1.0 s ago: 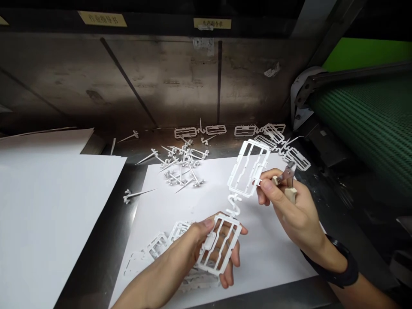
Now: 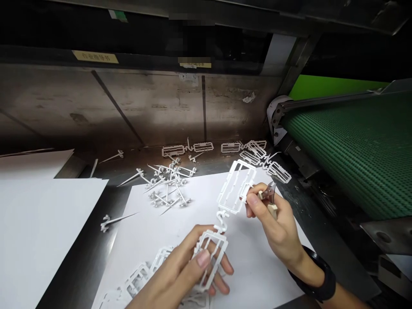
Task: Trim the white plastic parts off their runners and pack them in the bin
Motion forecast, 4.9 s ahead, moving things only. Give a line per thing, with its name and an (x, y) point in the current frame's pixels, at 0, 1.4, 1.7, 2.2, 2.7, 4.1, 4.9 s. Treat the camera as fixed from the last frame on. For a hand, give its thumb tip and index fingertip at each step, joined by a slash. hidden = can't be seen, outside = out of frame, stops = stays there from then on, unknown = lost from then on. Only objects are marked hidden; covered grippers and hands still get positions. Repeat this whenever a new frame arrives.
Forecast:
cream-handled flush cutters: (268, 196) (261, 198) (259, 202) (274, 198) (269, 195) (232, 236) (233, 246)
white slotted plastic frame: (206, 260) (168, 252) (171, 254) (191, 283) (192, 284) (189, 246) (194, 252)
white slotted plastic frame: (237, 186) (178, 167) (182, 164) (234, 194) (233, 195) (238, 183) (245, 199)
white S-shaped plastic runner: (221, 221) (176, 201) (180, 202) (215, 237) (215, 235) (216, 216) (222, 228)
left hand: (213, 244)/(226, 246) (150, 213)/(200, 215) (163, 215)/(203, 221) (190, 236)/(223, 279) (196, 234)/(225, 274) (207, 237)/(210, 255) (213, 253)/(212, 266)
right hand: (250, 194)/(249, 209) (239, 206)/(239, 199) (236, 203)/(237, 216) (250, 196)/(262, 223) (249, 197)/(247, 205) (229, 244)/(240, 252) (219, 257)/(231, 273)

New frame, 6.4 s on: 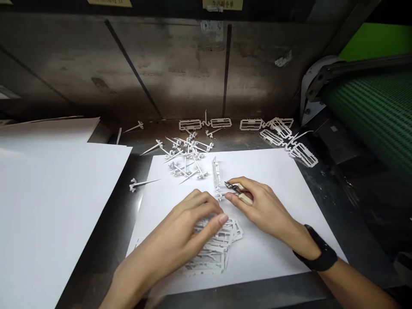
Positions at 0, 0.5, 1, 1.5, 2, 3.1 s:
cream-handled flush cutters: (238, 191) (249, 192) (274, 178) (269, 184) (256, 212) (250, 228)
white slotted plastic frame: (217, 174) (210, 177) (200, 206) (199, 205) (202, 218) (208, 225)
white S-shaped plastic runner: (219, 196) (230, 186) (207, 168) (195, 167) (216, 179) (235, 207)
left hand: (226, 220)/(225, 228) (209, 196)/(205, 163) (226, 200)/(210, 201) (169, 175)/(221, 182) (219, 200)/(228, 210) (231, 226)/(231, 247)
right hand: (228, 194)/(227, 185) (250, 194)/(235, 192) (255, 179)/(249, 182) (251, 185)/(249, 195) (238, 211)/(246, 228) (233, 229)/(242, 250)

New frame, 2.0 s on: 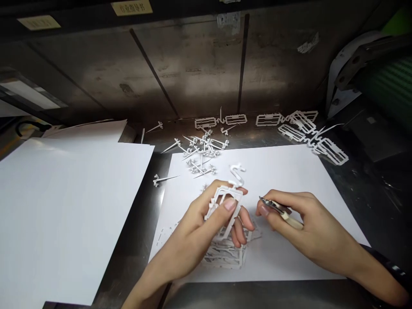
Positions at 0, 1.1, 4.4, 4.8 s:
cream-handled flush cutters: (278, 209) (271, 225) (328, 208) (291, 171)
white slotted plastic frame: (223, 212) (229, 220) hidden hidden
white S-shaped plastic runner: (236, 175) (256, 204) hidden hidden
white slotted plastic frame: hidden hidden (223, 257) (213, 202)
white slotted plastic frame: hidden hidden (302, 171) (199, 122)
white S-shaped plastic runner: hidden hidden (255, 222) (206, 160)
left hand: (240, 196)/(249, 206) (252, 222)/(252, 243) outside/(248, 254) (189, 175)/(228, 193)
right hand: (258, 208)/(267, 225) (252, 225)/(263, 246) (290, 195)/(263, 179) (274, 169)/(277, 185)

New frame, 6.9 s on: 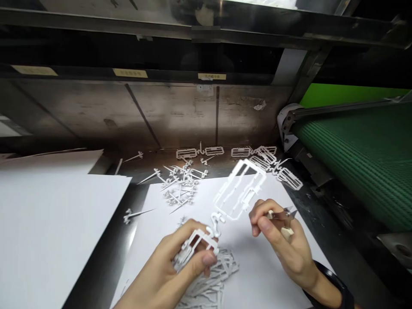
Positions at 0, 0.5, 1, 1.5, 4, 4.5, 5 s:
cream-handled flush cutters: (283, 219) (246, 222) (250, 219) (251, 219) (312, 206) (292, 198) (276, 199)
white slotted plastic frame: (195, 255) (156, 246) (167, 253) (173, 257) (207, 293) (194, 281) (186, 263)
white slotted plastic frame: (240, 189) (166, 160) (178, 166) (190, 170) (255, 232) (232, 199) (203, 180)
white S-shaped plastic runner: (215, 224) (166, 198) (174, 204) (183, 209) (225, 265) (213, 239) (194, 217)
left hand: (219, 247)/(213, 244) (156, 204)/(181, 212) (165, 208)/(199, 218) (171, 210)/(210, 229) (225, 259)/outside (213, 233)/(218, 289) unknown
right hand: (260, 217)/(255, 227) (231, 223)/(236, 237) (236, 221)/(238, 236) (236, 220)/(243, 236) (287, 204)/(282, 214) (274, 197)/(275, 214) (254, 202)/(253, 185)

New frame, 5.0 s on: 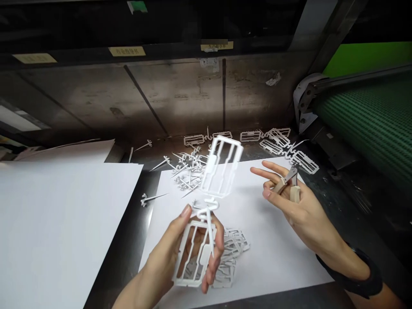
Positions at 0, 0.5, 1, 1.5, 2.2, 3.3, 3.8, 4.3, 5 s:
cream-handled flush cutters: (290, 182) (275, 187) (264, 220) (257, 227) (258, 235) (253, 204) (253, 221) (276, 209) (269, 201)
white slotted plastic frame: (197, 243) (189, 228) (206, 221) (217, 234) (216, 236) (215, 257) (215, 257) hidden hidden
white slotted plastic frame: (210, 164) (177, 144) (243, 150) (276, 184) (268, 191) (227, 195) (225, 217) (234, 227) (216, 219)
white S-shaped plastic runner: (203, 200) (184, 180) (220, 194) (244, 212) (242, 218) (220, 214) (222, 230) (248, 201) (217, 182)
right hand: (265, 185)/(264, 168) (257, 199)/(256, 195) (251, 222)/(250, 223) (250, 230)/(249, 237) (242, 236)/(252, 255) (241, 204)/(234, 201) (246, 217)/(232, 214) (249, 216)/(250, 221) (250, 208)/(249, 212)

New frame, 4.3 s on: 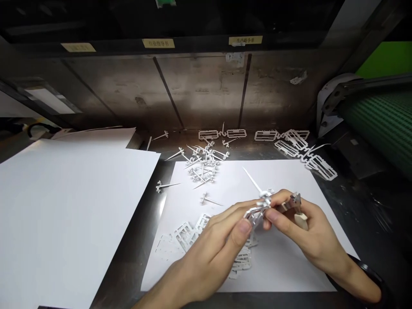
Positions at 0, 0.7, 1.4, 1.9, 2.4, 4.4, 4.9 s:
cream-handled flush cutters: (294, 207) (285, 199) (273, 222) (274, 228) (274, 234) hidden hidden
white slotted plastic frame: (248, 220) (230, 210) (236, 216) (236, 222) (237, 225) hidden hidden
white S-shaped plastic runner: (265, 196) (235, 174) (258, 198) (261, 205) (262, 211) hidden hidden
left hand: (255, 223)/(274, 211) (215, 185)/(249, 189) (252, 214)/(252, 226) (254, 219)/(248, 238) (255, 224)/(251, 242) unknown
right hand: (266, 210)/(265, 216) (264, 204)/(261, 209) (259, 221)/(264, 236) (258, 228)/(259, 240) (257, 232)/(265, 252) unknown

